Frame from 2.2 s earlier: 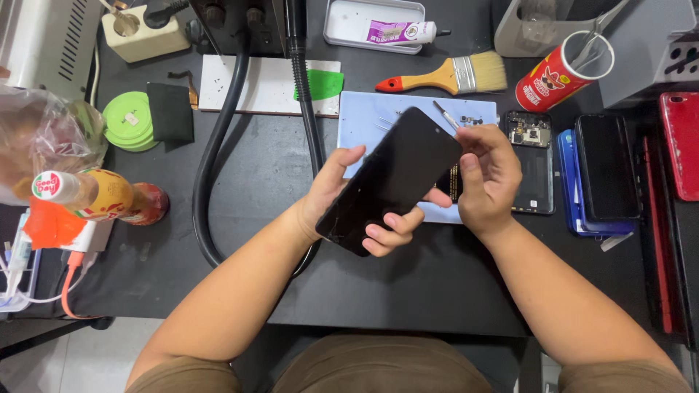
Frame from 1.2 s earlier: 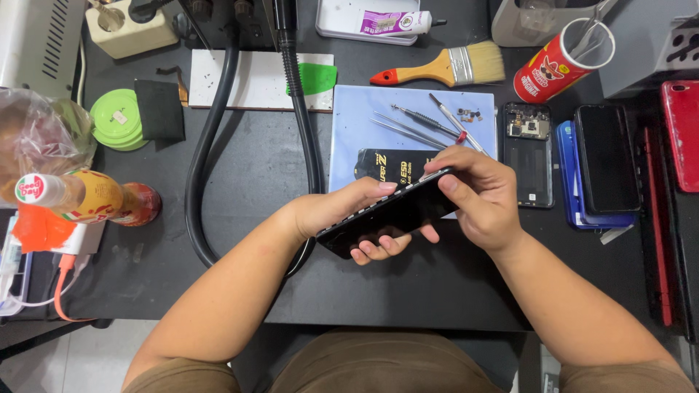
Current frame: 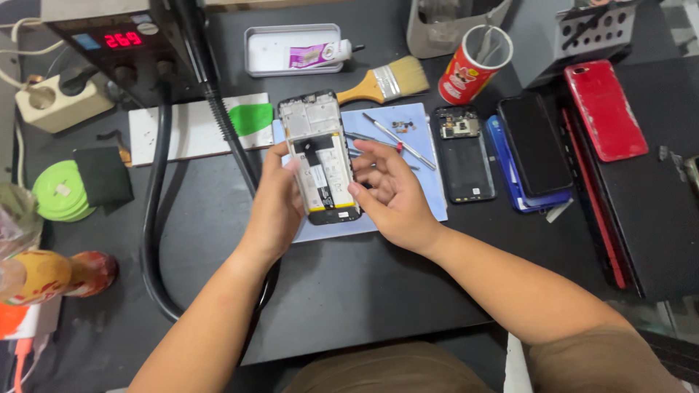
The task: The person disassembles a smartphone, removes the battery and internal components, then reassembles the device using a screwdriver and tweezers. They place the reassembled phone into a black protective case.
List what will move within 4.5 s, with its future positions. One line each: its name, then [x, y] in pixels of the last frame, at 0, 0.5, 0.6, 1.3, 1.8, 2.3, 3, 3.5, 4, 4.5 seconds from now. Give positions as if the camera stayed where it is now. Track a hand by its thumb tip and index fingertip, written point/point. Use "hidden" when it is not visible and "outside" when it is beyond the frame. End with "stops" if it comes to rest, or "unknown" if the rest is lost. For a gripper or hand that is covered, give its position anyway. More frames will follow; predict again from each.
smartphone body with cracked screen and exposed battery: [319, 158] [307, 167] [307, 168] [316, 169] [314, 157] [274, 182] [278, 184] [280, 185] stops
left hand: [293, 162]/[302, 143] [287, 155]/[301, 132] [285, 155]/[302, 134] [299, 168]/[309, 138] [343, 211]/[309, 142] [241, 152]/[294, 144] [246, 149]/[303, 149] [244, 150]/[308, 147] [248, 152]/[313, 152] [252, 151]/[314, 152]
right hand: [352, 193]/[356, 145] [344, 201]/[353, 163] [342, 204]/[350, 167] [342, 196]/[341, 181] [339, 203]/[347, 194] [330, 240]/[344, 225] [323, 231]/[323, 230] [324, 237]/[338, 231] [336, 235]/[315, 243] [334, 233]/[317, 242]

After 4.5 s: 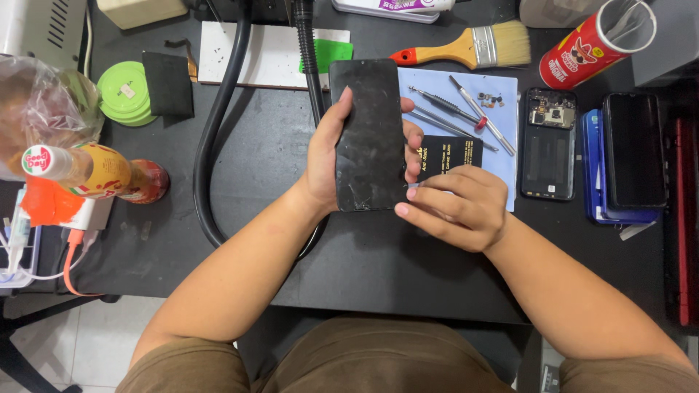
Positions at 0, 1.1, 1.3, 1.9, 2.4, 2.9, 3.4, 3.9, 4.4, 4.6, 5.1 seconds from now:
smartphone body with cracked screen and exposed battery: [368, 135] [374, 139] [372, 138] [366, 136] [364, 135] [362, 131] [360, 131] [361, 131] [358, 122] [379, 118] [395, 127]
left hand: [343, 89]/[410, 104] [355, 92]/[417, 117] [352, 90]/[415, 114] [343, 87]/[407, 107] [338, 86]/[406, 105] [336, 86]/[401, 102] [336, 86]/[400, 102] [340, 88]/[397, 104] [323, 84]/[400, 98] [359, 86]/[382, 97] [368, 93]/[385, 89]
right hand: [412, 199]/[397, 205] [407, 200]/[375, 214] [415, 203]/[398, 212] [403, 225]/[407, 214] [415, 203]/[419, 196] [438, 159]/[435, 152] [466, 127]/[459, 115] [475, 127]/[456, 132] [485, 124]/[471, 161] [467, 141]/[446, 120] [434, 152]/[423, 119]

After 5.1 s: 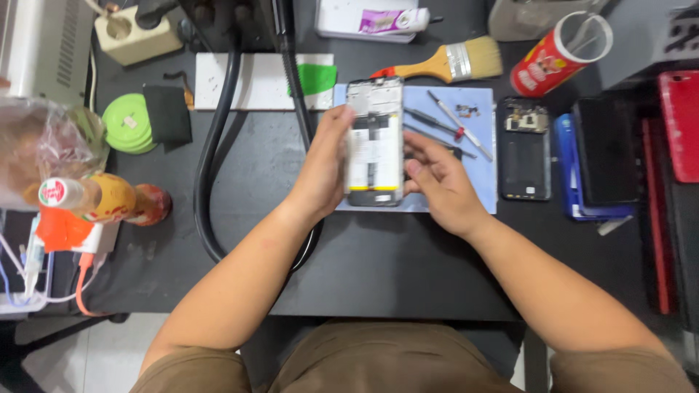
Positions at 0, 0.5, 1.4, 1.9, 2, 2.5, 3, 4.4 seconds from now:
smartphone body with cracked screen and exposed battery: [375, 142] [369, 145] [364, 140] [425, 165] [424, 163] [418, 162] [401, 164] [401, 164]
small phone motherboard: [526, 120] [517, 116] [515, 89] [531, 87] [534, 86] [488, 91] [390, 106] [370, 89]
left hand: [346, 112]/[363, 108] [350, 115]/[370, 108] [373, 134]/[356, 101] [412, 192]/[441, 128] [411, 195]/[445, 132] [427, 178]/[426, 114] [394, 119]/[393, 114] [370, 90]/[366, 78]
right hand: [410, 163]/[399, 133] [518, 133]/[525, 107] [509, 96]/[540, 51] [526, 88]/[551, 61] [531, 89]/[552, 63] [502, 97]/[506, 77] [469, 99]/[472, 84] [416, 84]/[413, 75]

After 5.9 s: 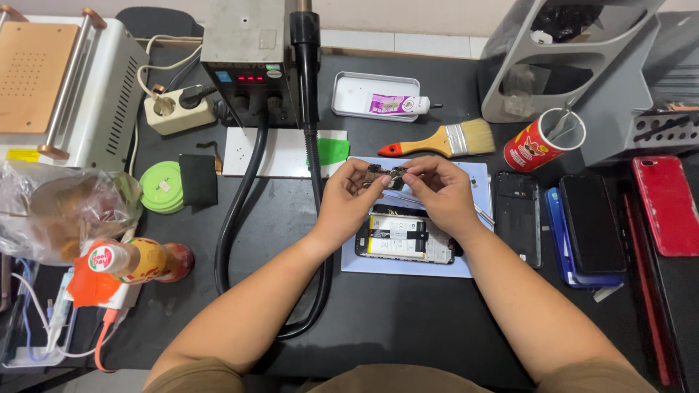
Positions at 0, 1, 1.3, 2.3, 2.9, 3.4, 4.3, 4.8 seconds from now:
left hand: [386, 182]/[379, 176] [382, 179]/[376, 173] [381, 178]/[376, 172] [390, 188]/[388, 182] [385, 185]/[371, 161] [387, 188]/[377, 167] [391, 192]/[385, 177] [393, 194]/[387, 180]
right hand: [407, 179]/[410, 173] [421, 168]/[421, 160] [418, 164]/[420, 157] [396, 184]/[400, 173] [401, 179]/[409, 161] [405, 177]/[419, 149] [403, 183]/[418, 147] [402, 187]/[417, 150]

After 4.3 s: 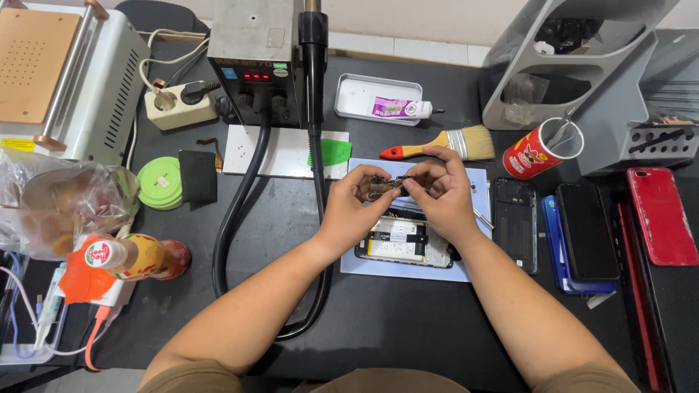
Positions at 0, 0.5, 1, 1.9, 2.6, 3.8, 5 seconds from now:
small phone motherboard: [386, 187] [386, 187] [391, 189] [395, 188] [394, 176] [398, 174] [393, 183]
left hand: [395, 194]/[390, 179] [397, 196]/[392, 182] [400, 200]/[394, 186] [382, 205]/[393, 194] [392, 188]/[381, 161] [385, 192]/[386, 177] [393, 190]/[383, 164]
right hand: [407, 185]/[423, 150] [406, 189]/[423, 153] [407, 191]/[421, 166] [407, 201]/[412, 169] [407, 187]/[415, 176] [477, 190]/[469, 175] [464, 186]/[461, 176]

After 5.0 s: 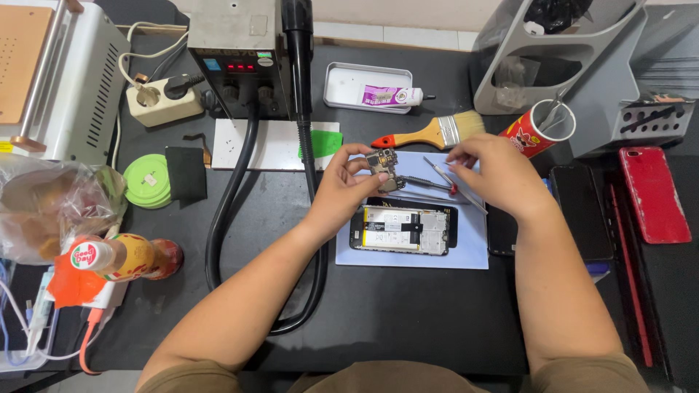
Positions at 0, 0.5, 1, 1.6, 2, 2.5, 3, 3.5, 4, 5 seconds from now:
left hand: [383, 178]/[373, 151] [386, 182]/[376, 154] [386, 181]/[376, 157] [390, 181]/[393, 164] [392, 184]/[401, 169] [386, 174]/[397, 166] [390, 179]/[401, 172] [387, 176]/[398, 174] [393, 183]/[400, 179] [391, 184]/[395, 174]
right hand: [455, 171]/[452, 161] [403, 180]/[407, 170] [405, 179]/[410, 163] [402, 173]/[411, 165] [402, 173]/[412, 167] [396, 183]/[409, 163] [398, 177]/[402, 162] [395, 181]/[394, 167] [399, 179]/[401, 173] [400, 183]/[401, 175]

